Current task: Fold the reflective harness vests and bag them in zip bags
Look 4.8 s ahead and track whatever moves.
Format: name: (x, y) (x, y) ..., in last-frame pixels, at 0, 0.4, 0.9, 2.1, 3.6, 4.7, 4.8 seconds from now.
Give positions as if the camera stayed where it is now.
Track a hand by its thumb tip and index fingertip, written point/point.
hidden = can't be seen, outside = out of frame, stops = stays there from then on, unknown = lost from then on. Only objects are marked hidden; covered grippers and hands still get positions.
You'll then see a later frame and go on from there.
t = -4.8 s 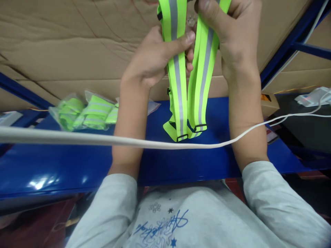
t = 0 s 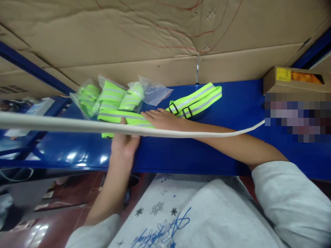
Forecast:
neon green reflective harness vest: (168, 111) (178, 110) (189, 119) (210, 124) (217, 118) (212, 125) (212, 123)
left hand: (123, 117)/(130, 111) (142, 153)/(157, 154) (153, 149)/(153, 132) (196, 166)/(198, 157) (207, 156)/(208, 146) (211, 153)/(211, 140) (212, 140)/(212, 130)
right hand: (146, 129)/(141, 114) (159, 132)/(151, 119) (189, 133)/(174, 118) (204, 179)/(203, 159) (221, 161)/(219, 149) (223, 153)/(221, 143) (222, 142)/(220, 134)

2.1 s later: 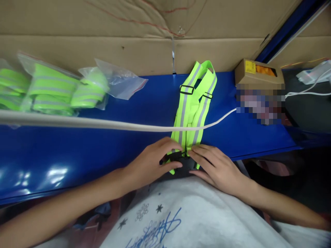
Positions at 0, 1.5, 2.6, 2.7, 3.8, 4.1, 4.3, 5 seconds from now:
neon green reflective harness vest: (191, 117) (197, 111) (193, 118) (193, 116) (193, 118) (192, 127) (193, 128) (189, 123)
left hand: (181, 162)/(182, 153) (191, 150)/(191, 140) (195, 147)/(194, 133) (194, 134)/(193, 123) (190, 113)/(174, 125) (185, 152)/(186, 134) (188, 151)/(189, 137) (188, 159)/(196, 150)
right hand: (190, 173)/(187, 154) (204, 153)/(201, 141) (206, 146)/(203, 136) (204, 135)/(201, 127) (202, 122)/(199, 119) (203, 161)/(201, 144) (204, 145)/(202, 131) (206, 150)/(198, 151)

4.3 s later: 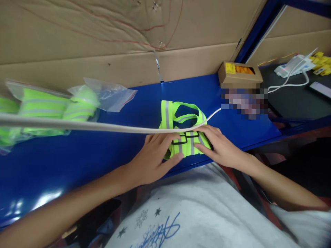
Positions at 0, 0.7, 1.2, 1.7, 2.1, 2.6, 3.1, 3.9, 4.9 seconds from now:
neon green reflective harness vest: (184, 131) (180, 126) (179, 126) (176, 127) (176, 130) (181, 143) (185, 141) (183, 138) (185, 135)
left hand: (181, 153)/(181, 140) (182, 161)/(189, 151) (179, 157)/(185, 148) (188, 159)/(192, 149) (188, 160)/(191, 156) (191, 179)/(193, 170) (191, 179)/(193, 171) (190, 167)/(190, 164) (189, 164)/(190, 163)
right hand: (196, 145)/(193, 132) (199, 150)/(192, 152) (192, 162)/(189, 153) (196, 151)/(192, 154) (200, 159)/(197, 155) (170, 145)/(163, 132) (172, 123)/(171, 122) (182, 130)/(181, 126) (182, 107)/(175, 100)

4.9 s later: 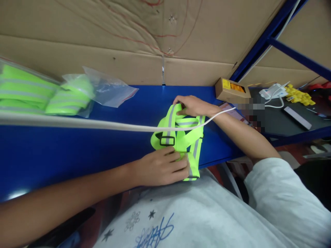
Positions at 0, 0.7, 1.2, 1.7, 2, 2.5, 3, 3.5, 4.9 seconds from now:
neon green reflective harness vest: (182, 139) (177, 135) (178, 135) (177, 134) (177, 131) (176, 134) (178, 136) (178, 136) (172, 137)
right hand: (181, 112)/(174, 104) (171, 97)/(166, 94) (173, 116)/(178, 107) unknown

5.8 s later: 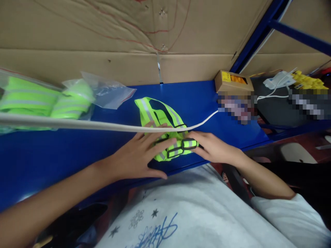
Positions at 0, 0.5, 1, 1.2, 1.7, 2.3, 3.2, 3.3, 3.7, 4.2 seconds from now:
neon green reflective harness vest: (168, 131) (169, 135) (169, 132) (168, 133) (163, 133) (158, 124) (157, 120) stops
left hand: (167, 173)/(178, 140) (162, 173)/(179, 127) (172, 139)/(183, 125) (170, 131)/(180, 125) (165, 128)/(178, 123) (166, 115)/(171, 114) (149, 140)/(148, 127) (152, 142)/(150, 126) (152, 131)/(145, 125) (160, 131)/(149, 113)
right hand: (188, 148)/(183, 142) (186, 140)/(174, 135) (186, 138)/(177, 129) (190, 135)/(176, 132) (176, 154)/(162, 143) (169, 135)/(158, 133) (165, 122)/(158, 116) (165, 119)/(159, 113) (163, 119)/(159, 113) (161, 122)/(158, 115)

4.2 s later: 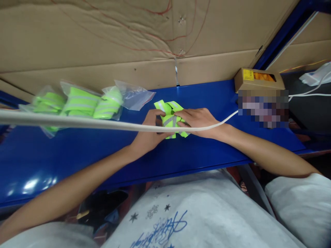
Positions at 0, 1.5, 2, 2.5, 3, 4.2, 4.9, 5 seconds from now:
neon green reflective harness vest: (172, 120) (172, 120) (171, 120) (170, 117) (180, 120) (175, 114) (192, 115) (193, 114)
left hand: (175, 132)/(165, 114) (174, 128)/(166, 113) (167, 125)/(168, 116) (166, 120)/(166, 119) (174, 124)/(173, 122) (164, 109)/(162, 103) (173, 130)/(180, 124) (177, 142)/(182, 129)
right hand: (177, 123)/(174, 116) (174, 119)/(175, 119) (179, 139)/(173, 120) (177, 129)/(170, 119) (178, 125)/(176, 103) (174, 123)/(174, 105) (199, 87)/(200, 89) (204, 84)/(205, 84)

